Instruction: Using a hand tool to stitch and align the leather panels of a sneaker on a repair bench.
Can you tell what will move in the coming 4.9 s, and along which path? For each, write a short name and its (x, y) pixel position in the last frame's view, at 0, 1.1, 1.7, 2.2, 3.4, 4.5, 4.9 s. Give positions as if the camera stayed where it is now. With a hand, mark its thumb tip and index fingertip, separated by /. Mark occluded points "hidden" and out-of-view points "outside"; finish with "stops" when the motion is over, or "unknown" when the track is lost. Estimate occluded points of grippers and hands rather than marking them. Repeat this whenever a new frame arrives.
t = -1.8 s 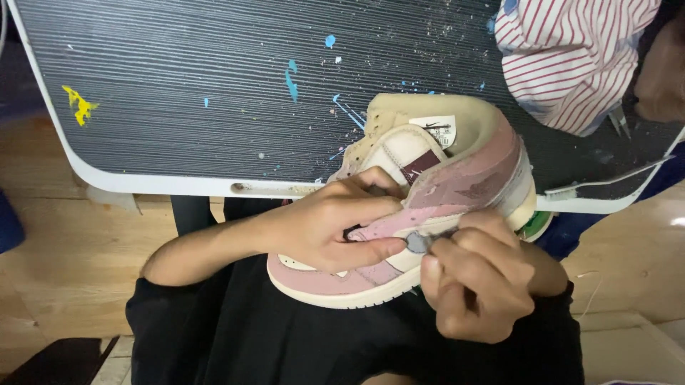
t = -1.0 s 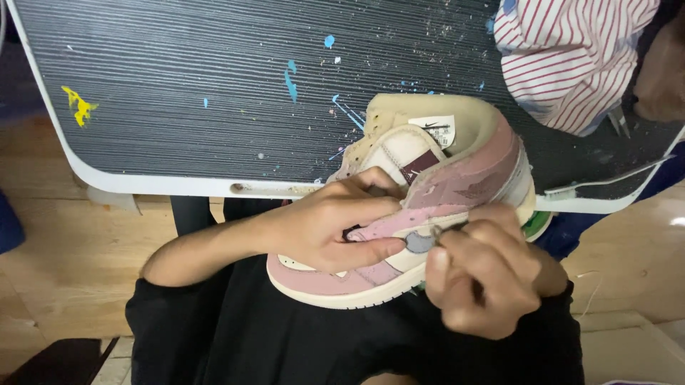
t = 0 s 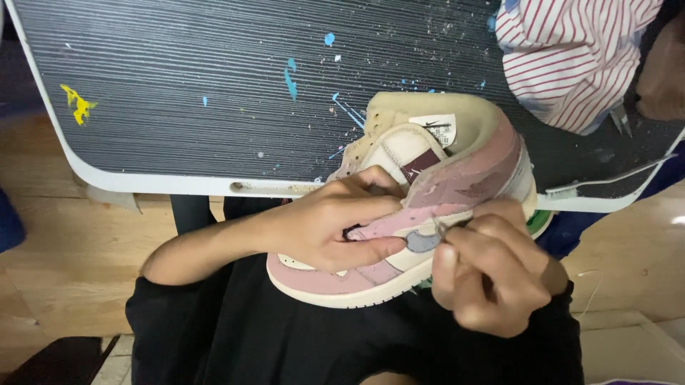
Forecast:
thin metal stitching awl: (444, 235) (426, 242) (428, 239) (423, 244) (442, 238) stops
left hand: (399, 249)/(382, 235) (400, 252)/(391, 238) (400, 252)/(388, 238) (400, 252)/(399, 237) stops
right hand: (447, 244)/(467, 278) (430, 252)/(452, 277) (437, 244)/(447, 270) (432, 251)/(455, 284) (445, 247)/(460, 272) (448, 247)/(455, 262) (444, 252)/(463, 281)

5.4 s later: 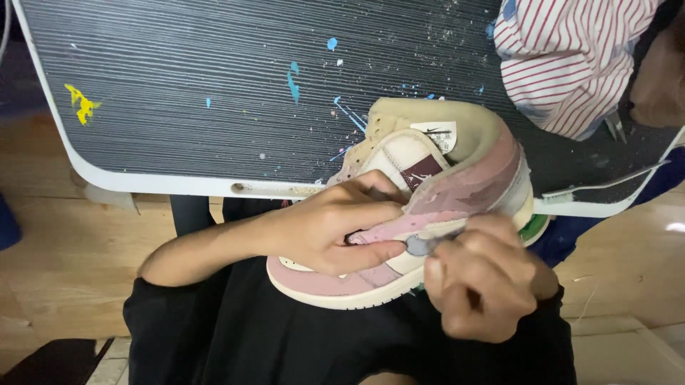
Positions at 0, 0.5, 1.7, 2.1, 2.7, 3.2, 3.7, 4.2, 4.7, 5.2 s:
pink and cream high-top sneaker: (412, 211) (420, 221) (417, 223) (419, 225) (413, 224) (400, 222) (397, 214) stops
thin metal stitching awl: (435, 250) (508, 270) (501, 269) (503, 270) (506, 271) (490, 276) (414, 257) (418, 250) (411, 253) (412, 251)
left hand: (400, 254)/(394, 235) (440, 227)/(427, 231) (440, 240)/(393, 232) (420, 236)/(412, 195) (338, 188)/(343, 198) (382, 246)/(383, 242) (376, 261)/(391, 243) (378, 261)/(391, 249) stops
right hand: (441, 254)/(453, 273) (519, 263)/(535, 286) (507, 264)/(527, 283) (509, 265)/(525, 284) (508, 262)/(514, 274) (477, 260)/(486, 266) (405, 252)/(421, 274) (411, 249)/(429, 278) stops

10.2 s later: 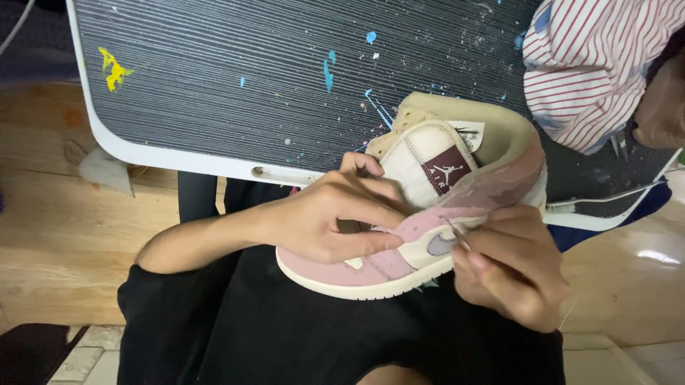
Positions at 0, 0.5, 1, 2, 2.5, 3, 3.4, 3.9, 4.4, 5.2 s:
thin metal stitching awl: (466, 246) (490, 261) (490, 261) (487, 266) (436, 257) (433, 253) (433, 259) stops
left hand: (400, 249)/(415, 241) (422, 227)/(411, 219) (397, 221)/(406, 202) (413, 234)/(416, 232) (398, 250)/(415, 253) (398, 249)/(414, 252) (401, 251)/(415, 252) (400, 251)/(418, 253) (398, 251)/(415, 254) (397, 249)/(401, 255)
right hand: (455, 243)/(475, 258) (473, 256)/(496, 261) (471, 257)/(496, 261) (467, 260)/(492, 265) (430, 265)/(453, 273) (425, 257)/(454, 279) (427, 263)/(460, 286) (426, 267)/(460, 291) (428, 268)/(457, 288) (426, 269)/(451, 285)

